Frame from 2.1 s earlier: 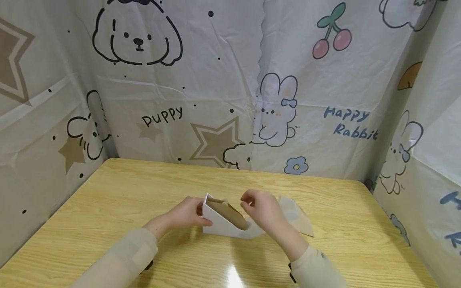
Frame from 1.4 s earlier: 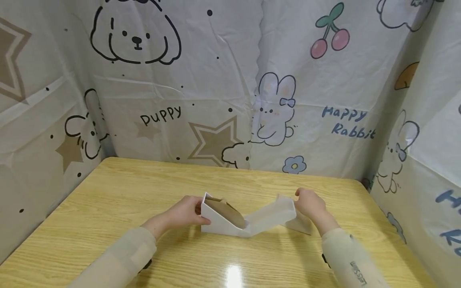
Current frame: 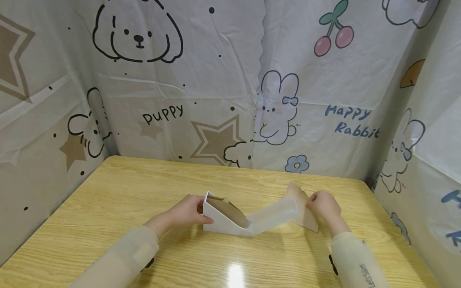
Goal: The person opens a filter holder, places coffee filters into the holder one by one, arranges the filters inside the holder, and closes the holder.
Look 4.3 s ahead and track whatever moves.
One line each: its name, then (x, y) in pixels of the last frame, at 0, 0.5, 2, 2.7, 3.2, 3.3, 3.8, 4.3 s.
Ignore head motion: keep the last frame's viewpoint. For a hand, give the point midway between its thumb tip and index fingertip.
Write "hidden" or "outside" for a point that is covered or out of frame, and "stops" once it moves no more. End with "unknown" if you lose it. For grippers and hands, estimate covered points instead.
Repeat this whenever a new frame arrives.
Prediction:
brown paper coffee filter: (303, 207) (302, 196) (287, 172) (272, 176) (259, 183) (256, 185) (246, 191) (237, 200)
right hand: (303, 204) (305, 195) (294, 172) (278, 175) (265, 181) (263, 183) (252, 188) (243, 196)

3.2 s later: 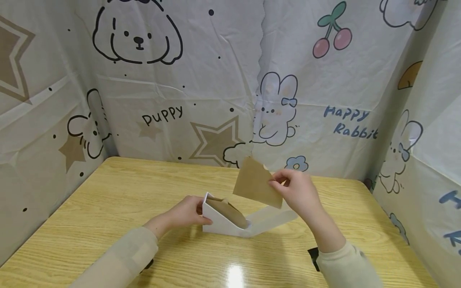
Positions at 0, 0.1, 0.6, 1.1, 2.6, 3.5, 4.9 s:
brown paper coffee filter: (258, 183) (255, 186) (245, 192) (237, 200) (226, 211) stops
right hand: (264, 182) (262, 184) (251, 189) (242, 197) (230, 210) (228, 214) (267, 201)

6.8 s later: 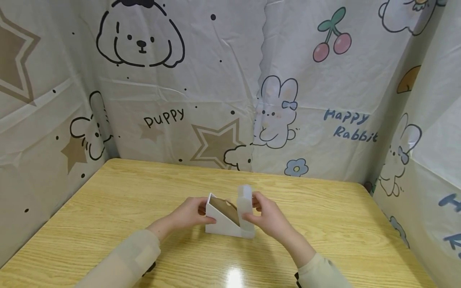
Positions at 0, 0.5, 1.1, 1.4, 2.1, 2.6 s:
right hand: (238, 204) (234, 207) (231, 211) (230, 211) stops

